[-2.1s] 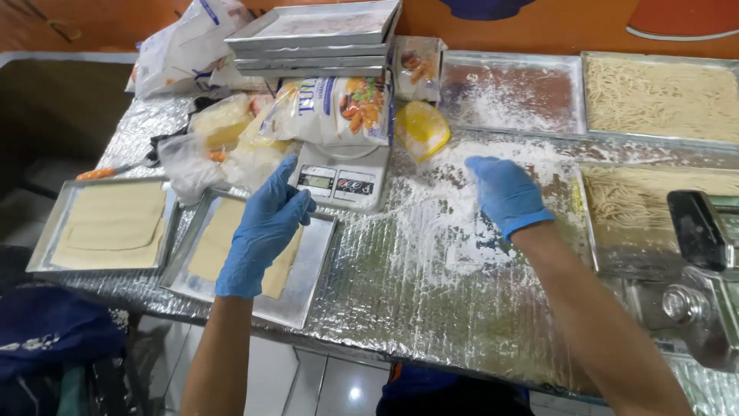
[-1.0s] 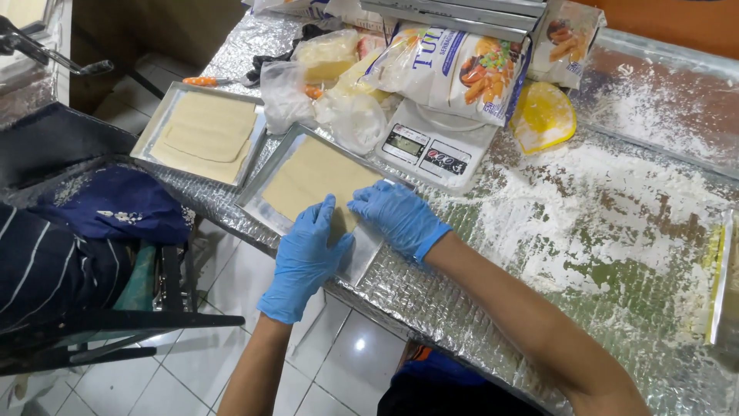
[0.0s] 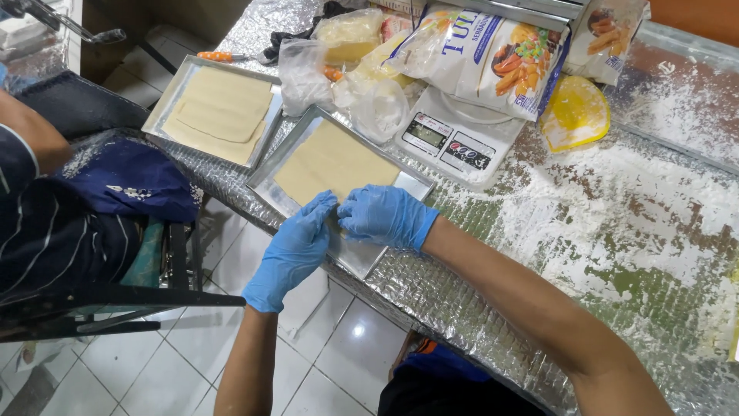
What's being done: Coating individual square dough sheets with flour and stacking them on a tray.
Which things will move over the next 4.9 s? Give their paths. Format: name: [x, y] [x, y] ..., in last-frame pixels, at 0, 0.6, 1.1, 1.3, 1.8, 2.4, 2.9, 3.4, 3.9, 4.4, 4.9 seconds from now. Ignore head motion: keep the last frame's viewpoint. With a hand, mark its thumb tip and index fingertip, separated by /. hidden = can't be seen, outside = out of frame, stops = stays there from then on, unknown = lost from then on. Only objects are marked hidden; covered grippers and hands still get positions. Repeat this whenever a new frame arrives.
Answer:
square dough sheet: [321, 180] [323, 178] [322, 175] [319, 176] [337, 172] [325, 165] [340, 170] [335, 173] [324, 173] stops
left hand: [326, 228]/[338, 197] [326, 229]/[337, 196] [350, 233]/[345, 204] [351, 241]/[343, 197] [350, 178]/[356, 172] [361, 180]/[363, 174] [356, 172]/[363, 171] [365, 196]/[369, 185] [371, 215]/[369, 184] [376, 217]/[369, 191] [365, 218]/[364, 198]
right hand: [349, 235]/[352, 224] [352, 224]/[355, 219] [346, 227]/[348, 218] [343, 213]/[349, 209] [382, 171]/[374, 152] [365, 180]/[366, 174] [387, 181]/[379, 153] [399, 187]/[400, 183] [384, 208]/[382, 207] [386, 189]/[379, 183] [382, 192]/[378, 194]

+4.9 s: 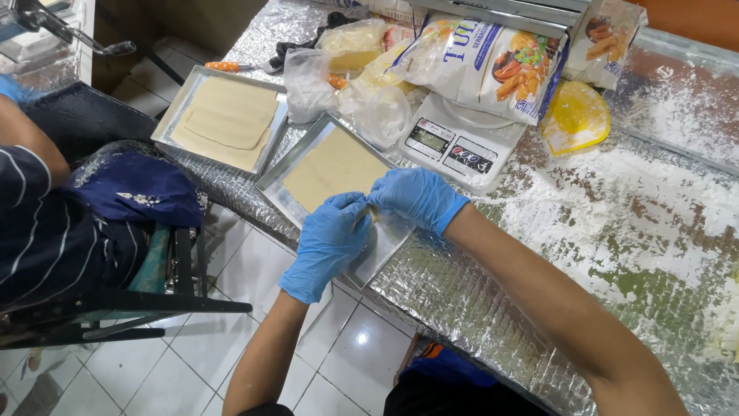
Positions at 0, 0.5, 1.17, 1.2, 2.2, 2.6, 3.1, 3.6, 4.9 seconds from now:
square dough sheet: [326, 183] [328, 180] [327, 181] [328, 181] [328, 180] [343, 197] [340, 197] [335, 200] [341, 203]
left hand: [369, 223]/[367, 203] [368, 219]/[366, 201] [370, 219]/[369, 200] [370, 218]/[369, 200] [370, 216]/[369, 201] [316, 171]/[317, 155] [313, 159]/[309, 152] [312, 157]/[310, 155] [317, 172]/[319, 172]
right hand: [385, 197]/[381, 199] [383, 197]/[386, 199] [384, 194]/[385, 200] [385, 194]/[385, 200] [383, 192]/[390, 201] [371, 203]/[381, 200] [370, 207]/[368, 184] [345, 173]/[345, 165] [349, 156]/[343, 158]

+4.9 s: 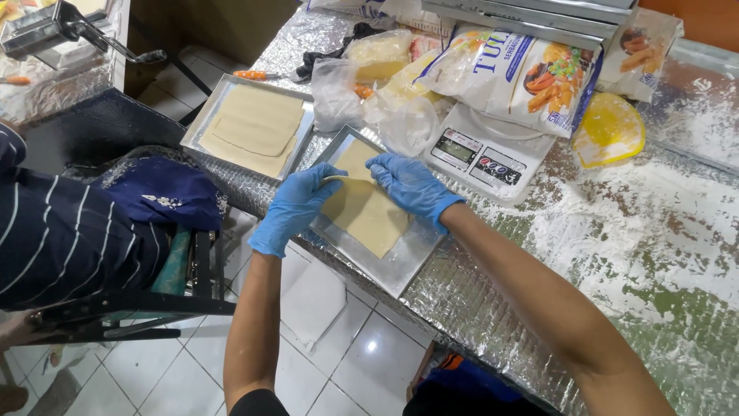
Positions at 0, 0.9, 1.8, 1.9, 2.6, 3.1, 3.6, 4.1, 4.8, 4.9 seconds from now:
square dough sheet: [364, 211] [377, 212] [361, 199] [379, 195] [618, 186] [622, 254] [639, 263] [645, 263] [645, 274] [648, 277]
left hand: [341, 180]/[343, 180] [357, 205]/[366, 198] [356, 180]/[352, 166] [379, 176]/[376, 166] [615, 132]/[612, 130] [563, 220]/[569, 197] [608, 265]/[602, 200] [625, 269]/[619, 192] [611, 297]/[642, 250] [615, 297]/[645, 253]
right hand: [373, 165]/[366, 167] [382, 163]/[371, 182] [393, 229]/[409, 213] [400, 230]/[415, 224] [662, 202]/[645, 185] [702, 257]/[707, 237] [647, 175]/[626, 173] [650, 212]/[633, 194] [655, 269]/[700, 243] [648, 274]/[696, 258]

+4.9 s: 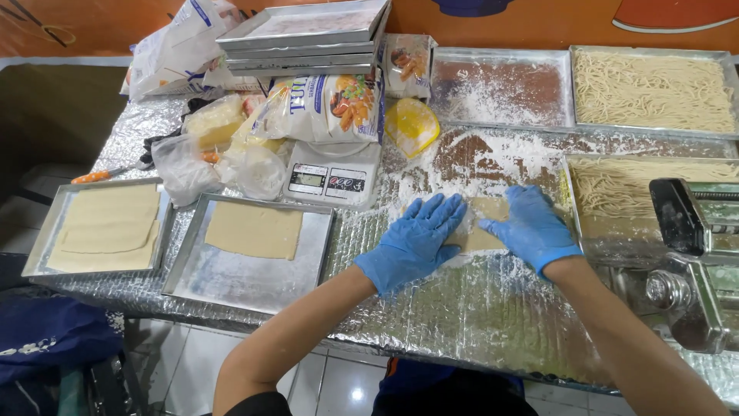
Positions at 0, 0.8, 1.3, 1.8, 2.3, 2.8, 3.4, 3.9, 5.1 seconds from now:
square dough sheet: [478, 225] [445, 208] [447, 212] [448, 212] [450, 210] [465, 209] [456, 166] [471, 166] [448, 190]
left hand: [459, 251]/[464, 208] [452, 262]/[445, 217] [462, 274]/[447, 222] [457, 271]/[445, 217] [469, 254]/[439, 203] [486, 225]/[462, 181] [429, 187]/[406, 152] [422, 199]/[403, 163] [458, 220]/[435, 183]
right hand: [480, 223]/[507, 197] [443, 178]/[446, 166] [449, 189]/[450, 167] [455, 188]/[456, 160] [456, 191]/[460, 178] [462, 182]/[467, 177] [465, 133]/[460, 125] [454, 187]/[452, 182] [446, 187]/[445, 157]

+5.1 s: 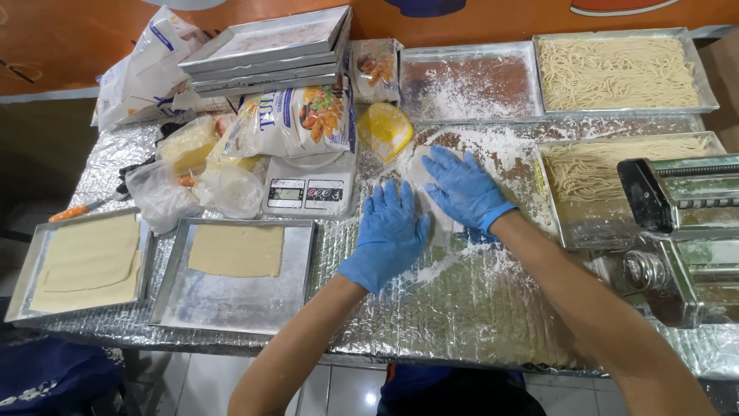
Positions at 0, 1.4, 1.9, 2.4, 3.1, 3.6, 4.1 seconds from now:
square dough sheet: [425, 191] [444, 195] [433, 181] [431, 200] [445, 179] [460, 102] [445, 163]
left hand: [435, 220]/[410, 186] [439, 225]/[424, 189] [426, 202]/[425, 157] [410, 172]/[405, 157] [439, 210]/[440, 171] [403, 186]/[406, 162] [390, 186]/[387, 148]
right hand: [424, 188]/[420, 158] [470, 202]/[470, 173] [442, 187]/[448, 153] [434, 178]/[427, 157] [439, 135]/[440, 122] [474, 58]/[481, 49] [418, 211]/[417, 201]

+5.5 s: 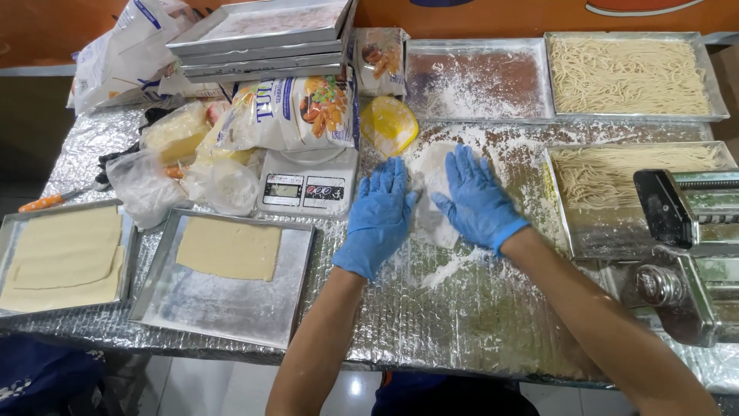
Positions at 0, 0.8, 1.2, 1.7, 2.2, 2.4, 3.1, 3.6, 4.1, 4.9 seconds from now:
square dough sheet: [434, 194] [444, 184] [450, 179] [439, 197] [440, 186] [435, 199] [441, 196] [426, 196] [447, 134] [438, 191]
left hand: [418, 193]/[403, 162] [402, 182]/[385, 153] [407, 194]/[389, 157] [419, 206]/[401, 162] [403, 201]/[398, 162] [408, 197]/[407, 163] [433, 212]/[434, 200] [382, 178]/[394, 162] [379, 177]/[388, 156] [414, 208]/[433, 192]
right hand: [431, 195]/[447, 157] [400, 260]/[400, 215] [409, 214]/[402, 179] [440, 173]/[446, 141] [418, 221]/[426, 175] [417, 184]/[434, 143] [446, 178]/[465, 155] [429, 159]/[432, 138] [472, 129]/[466, 123] [452, 159]/[459, 136]

